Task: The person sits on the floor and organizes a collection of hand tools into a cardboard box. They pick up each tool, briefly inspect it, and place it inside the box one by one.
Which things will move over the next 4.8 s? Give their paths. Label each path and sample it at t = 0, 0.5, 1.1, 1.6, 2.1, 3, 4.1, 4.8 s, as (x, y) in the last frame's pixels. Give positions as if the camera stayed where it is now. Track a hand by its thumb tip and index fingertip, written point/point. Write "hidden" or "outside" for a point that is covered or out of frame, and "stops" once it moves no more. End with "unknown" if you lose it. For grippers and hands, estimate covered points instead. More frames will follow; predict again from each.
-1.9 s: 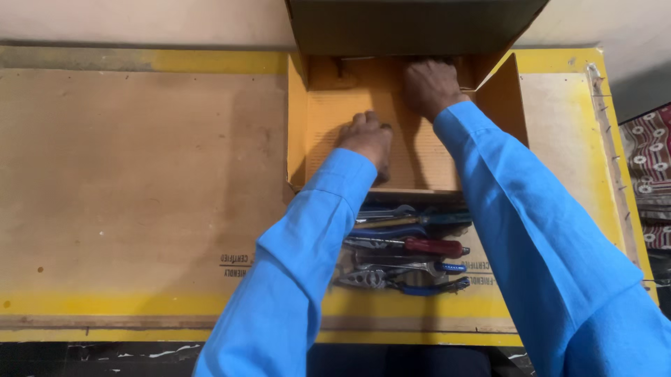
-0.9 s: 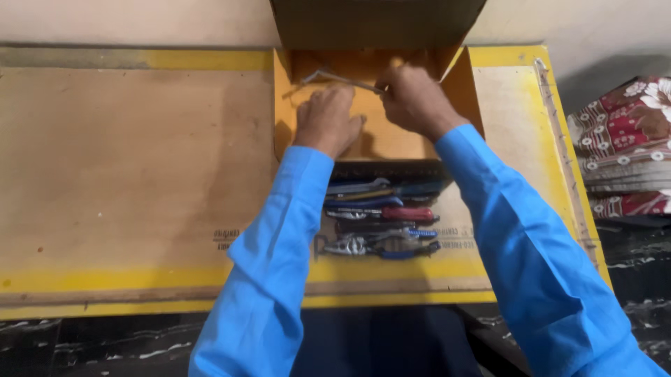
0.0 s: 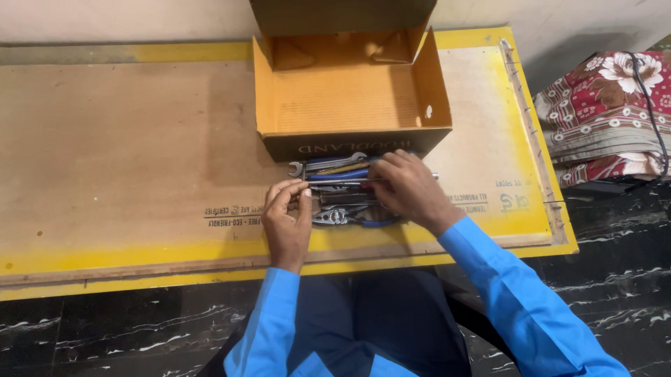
steel T-handle socket wrench: (367, 182) (359, 177) (356, 178) (356, 183) (359, 185) (355, 191) (364, 190) (349, 199)
light blue-handled screwdriver: (362, 165) (379, 155) (385, 159) (391, 168) (397, 172) (400, 179) (412, 176) (405, 191)
red-handled screwdriver: (367, 185) hidden hidden hidden hidden hidden hidden (404, 180)
long steel open-ended spanner: (328, 163) (327, 162) (320, 162) (324, 166) (327, 167) (325, 173) (320, 178) (309, 180)
blue-handled long-nose pliers: (354, 218) (347, 214) (342, 213) (341, 212) (341, 211) hidden hidden hidden
left hand: (307, 190)/(307, 184) (315, 205)/(316, 195) (325, 213)/(315, 193) (331, 216)/(314, 191) (340, 222)/(317, 191) (333, 214)/(314, 198) (332, 202)/(291, 174) (325, 204)/(291, 170)
right hand: (374, 184)/(377, 178) (356, 220)/(359, 163) (355, 231)/(350, 154) (357, 227)/(353, 157) (363, 225)/(350, 154) (355, 211)/(340, 155) (345, 209)/(362, 156) (333, 210)/(349, 156)

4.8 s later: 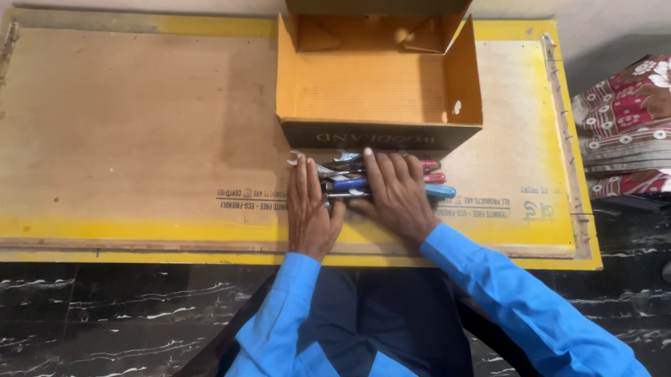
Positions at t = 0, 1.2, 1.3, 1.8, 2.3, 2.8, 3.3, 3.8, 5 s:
steel T-handle socket wrench: (365, 194) (345, 195) (345, 194) (382, 198) (372, 211) (380, 216) (386, 215) (381, 218) (377, 220)
red-handled pliers: (419, 164) (399, 161) (398, 161) (399, 169) (392, 173) (395, 174) (401, 172) (385, 173) (385, 173)
light blue-handled screwdriver: (425, 191) (412, 196) (411, 195) (415, 191) (414, 201) (415, 206) (418, 202) (417, 203) (412, 204)
red-handled screwdriver: (425, 178) (413, 184) (413, 185) (418, 186) (416, 196) (418, 196) (421, 193) (430, 194) (414, 195)
long steel open-ended spanner: (325, 171) (326, 173) (327, 174) (330, 179) (332, 182) (335, 182) (334, 183) (328, 186) (328, 186)
short steel open-ended spanner: (356, 157) (371, 153) stops
left hand: (339, 196)/(307, 158) (309, 178)/(301, 161) (305, 181)/(303, 167) (328, 201)/(319, 171) (334, 206)/(325, 177) (335, 213)/(331, 184) (336, 208)/(337, 182) (341, 226)/(334, 198) (330, 223)/(315, 197)
right hand: (347, 203)/(369, 149) (338, 199)/(352, 157) (338, 197)/(353, 155) (352, 198)/(355, 159) (348, 211)/(352, 175) (357, 204)/(361, 173) (359, 195)/(355, 165) (391, 214)/(390, 193) (398, 226)/(400, 217)

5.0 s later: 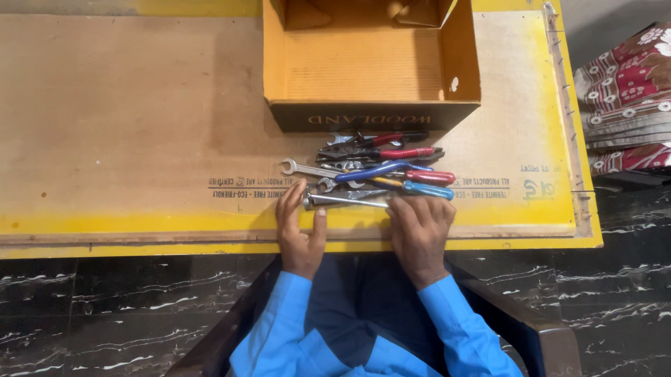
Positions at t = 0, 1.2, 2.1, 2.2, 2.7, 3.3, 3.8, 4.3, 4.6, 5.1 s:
steel T-handle socket wrench: (369, 203) (378, 215) (366, 214) (366, 215) (366, 213) (364, 210) (354, 214) (343, 143) (352, 54) (348, 15)
left hand: (321, 209)/(304, 183) (286, 200)/(311, 178) (293, 195)/(304, 178) (293, 196)/(305, 179) (297, 197)/(304, 181) (308, 194)/(318, 177) (317, 193)/(328, 183) (335, 145)/(341, 115) (322, 81)/(290, 43) (328, 48)/(300, 17)
right hand: (391, 209)/(392, 200) (438, 233)/(438, 211) (431, 239)/(430, 213) (432, 240)/(431, 214) (435, 234)/(434, 211) (438, 227)/(432, 217) (401, 241)/(400, 223) (405, 175)/(393, 153) (406, 86)/(400, 76) (385, 31)/(380, 29)

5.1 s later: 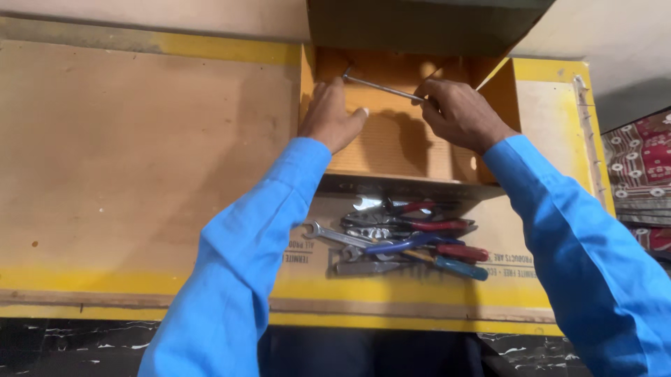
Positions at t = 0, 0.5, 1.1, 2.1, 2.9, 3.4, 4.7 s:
steel T-handle socket wrench: (398, 92) (393, 75) (382, 70) (397, 67) stops
left hand: (365, 110)/(337, 76) (358, 101)/(342, 84) (348, 98)/(341, 88) (354, 120)/(344, 104) (378, 148)/(360, 141) (384, 211)/(391, 198) (424, 297)/(421, 284)
right hand: (427, 104)/(421, 100) (413, 89)/(415, 85) (417, 84)/(415, 79) (378, 108)/(379, 94) (384, 148)/(386, 147) (404, 172)/(406, 146) (416, 231)/(406, 219)

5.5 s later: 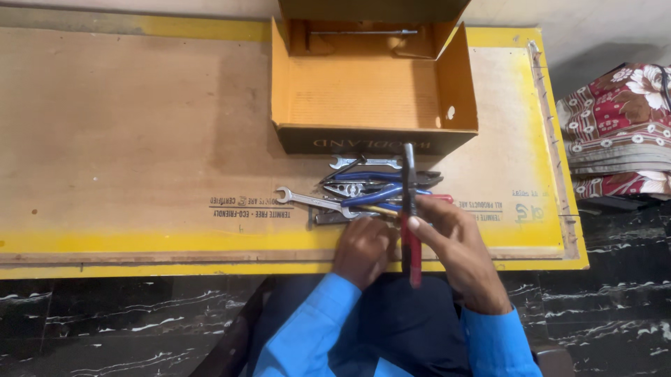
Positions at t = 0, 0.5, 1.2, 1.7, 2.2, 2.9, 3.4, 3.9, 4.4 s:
red-handled pliers: (410, 215) (395, 240) (372, 249) (360, 252) (368, 251) (374, 258) (368, 255) (358, 247) (355, 247)
left hand: (390, 241)/(390, 244) (375, 230)/(379, 227) (349, 215)/(379, 205) (341, 218)/(360, 213) (340, 218)/(367, 210) (347, 224)/(373, 220) (343, 222)/(365, 215) (347, 220)/(351, 206) (362, 226)/(358, 200)
right hand: (410, 222)/(404, 199) (405, 245)/(386, 229) (403, 236)/(361, 237) (380, 250)/(354, 246) (382, 248)/(355, 283) (396, 249)/(352, 252) (392, 255)/(345, 256) (356, 278)/(344, 253) (382, 260)/(338, 275)

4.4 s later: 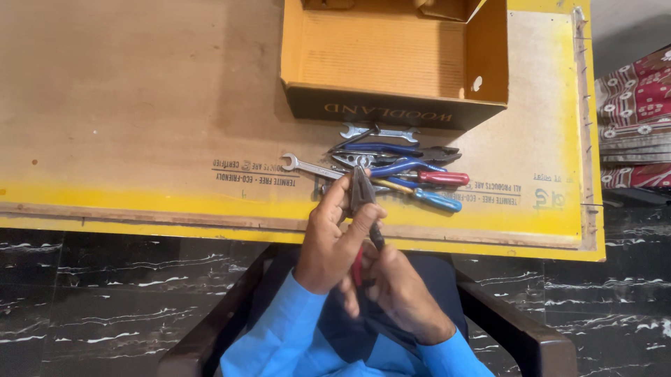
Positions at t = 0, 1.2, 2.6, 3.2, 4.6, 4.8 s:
red-handled pliers: (365, 228) (382, 134) (313, 51) (311, 53) (318, 50) (318, 50)
left hand: (375, 206)/(372, 177) (342, 114)/(340, 97) (319, 93)/(321, 80) (322, 93)/(324, 78) (368, 207)/(367, 204) (356, 202)/(355, 199)
right hand: (393, 244)/(344, 256) (393, 137)/(364, 116) (298, 70)/(331, 48) (299, 70)/(325, 60) (454, 203)/(459, 189) (449, 206)/(454, 190)

